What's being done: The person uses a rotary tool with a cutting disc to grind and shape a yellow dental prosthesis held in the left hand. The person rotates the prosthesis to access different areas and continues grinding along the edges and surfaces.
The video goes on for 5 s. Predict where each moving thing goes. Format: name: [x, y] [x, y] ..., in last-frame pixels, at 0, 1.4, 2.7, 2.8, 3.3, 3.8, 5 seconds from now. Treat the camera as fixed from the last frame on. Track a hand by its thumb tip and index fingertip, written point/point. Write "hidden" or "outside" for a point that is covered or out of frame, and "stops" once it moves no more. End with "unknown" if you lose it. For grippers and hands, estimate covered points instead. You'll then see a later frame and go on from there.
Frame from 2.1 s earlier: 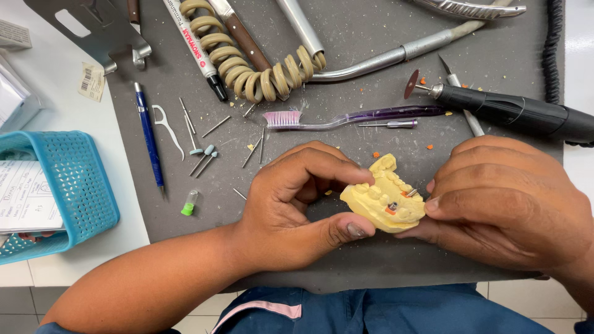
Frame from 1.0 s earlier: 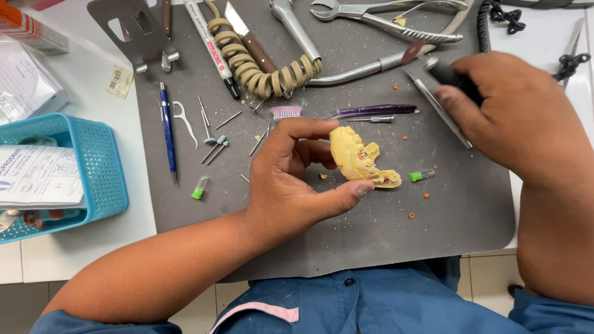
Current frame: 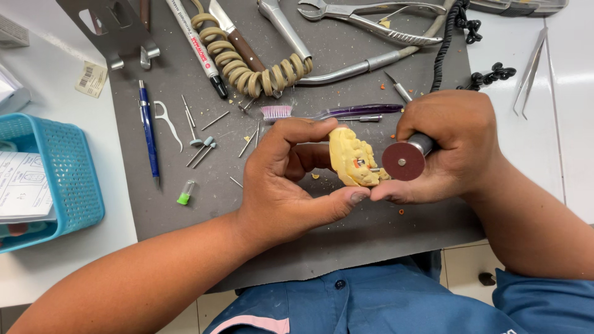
yellow dental model: [355, 161] [364, 177] [365, 180] stops
black rotary tool with cutting disc: [420, 145] [410, 160] stops
left hand: [357, 195]/[332, 131] [365, 217]/[344, 161] [368, 221]/[344, 169] [368, 221]/[344, 169] [369, 219]/[344, 170] stops
right hand: [373, 200]/[411, 145] [381, 217]/[410, 161] [378, 201]/[408, 161] [378, 202]/[410, 160] [378, 201]/[411, 160] [380, 200]/[410, 160] [380, 218]/[408, 162]

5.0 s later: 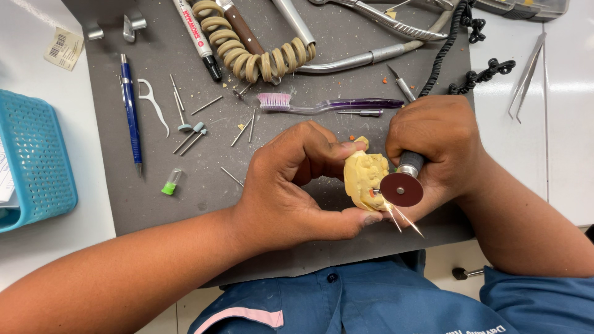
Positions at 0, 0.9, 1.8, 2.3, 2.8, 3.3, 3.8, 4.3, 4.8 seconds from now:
right hand: [375, 216]/[406, 160] [374, 204]/[407, 161] [375, 210]/[406, 162] [374, 209]/[406, 163] [374, 209]/[406, 163] [375, 209]/[405, 164] [372, 212]/[405, 164] stops

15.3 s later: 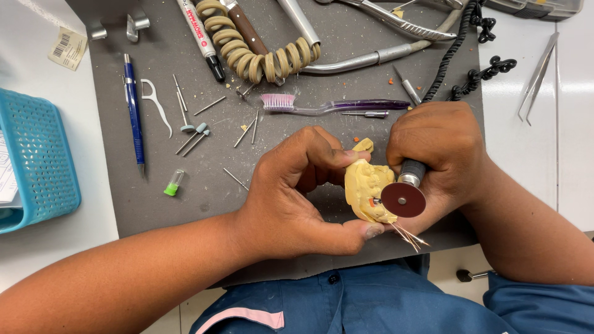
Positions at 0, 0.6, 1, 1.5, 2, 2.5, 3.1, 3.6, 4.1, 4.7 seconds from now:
yellow dental model: [369, 187] [370, 188] [369, 188] [368, 187] [369, 188] [368, 187] [368, 188] [367, 189] [358, 185] [357, 183]
black rotary tool with cutting disc: [412, 171] [414, 172] [414, 171] [412, 170] [413, 171] [412, 171] [411, 172] [411, 171] [425, 154] [426, 150]
left hand: [370, 234]/[344, 177] [372, 234]/[352, 176] [371, 235]/[350, 176] [371, 235]/[345, 178] [372, 236]/[350, 176] [370, 234]/[349, 175] [370, 233]/[346, 178] [369, 233]/[341, 176] [374, 238]/[314, 181] [378, 237]/[322, 184]
right hand: [376, 220]/[408, 168] [376, 219]/[410, 169] [378, 217]/[410, 170] [377, 215]/[410, 168] [377, 217]/[410, 168] [376, 215]/[409, 169] [373, 214]/[408, 170] [375, 215]/[409, 168] [385, 214]/[418, 159] [384, 205]/[418, 156]

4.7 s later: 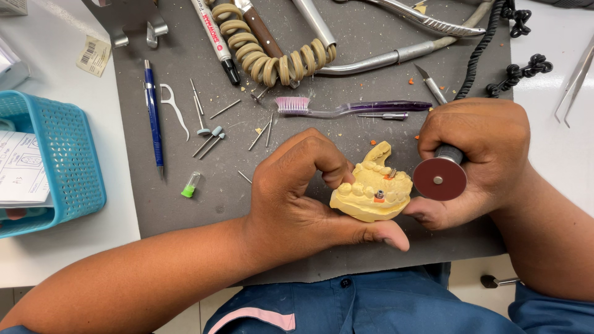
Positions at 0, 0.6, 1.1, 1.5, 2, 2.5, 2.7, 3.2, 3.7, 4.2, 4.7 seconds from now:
yellow dental model: [372, 188] [377, 185] [374, 181] [370, 179] [368, 177] [364, 170] [363, 170] [362, 171] [366, 170] [366, 169] [368, 166]
black rotary tool with cutting disc: [448, 155] [450, 155] [447, 159] [438, 164] [440, 164] [430, 168] [426, 169] [422, 172] [425, 170] [427, 167] [434, 163]
left hand: [393, 245]/[335, 189] [383, 240]/[336, 183] [383, 239]/[337, 191] [384, 230]/[341, 185] [382, 222]/[337, 175] [379, 213]/[341, 178] [378, 212]/[342, 182] [378, 214]/[343, 183] [380, 211]/[347, 184] [380, 207]/[346, 181] [380, 204]/[348, 179]
right hand: [401, 211]/[439, 160] [404, 204]/[441, 159] [401, 192]/[440, 163] [388, 194]/[431, 165] [388, 196]/[433, 164] [387, 184]/[430, 162] [387, 186]/[426, 163] [382, 188]/[424, 167] [384, 187]/[426, 165] [390, 186]/[428, 164] [394, 182]/[432, 162]

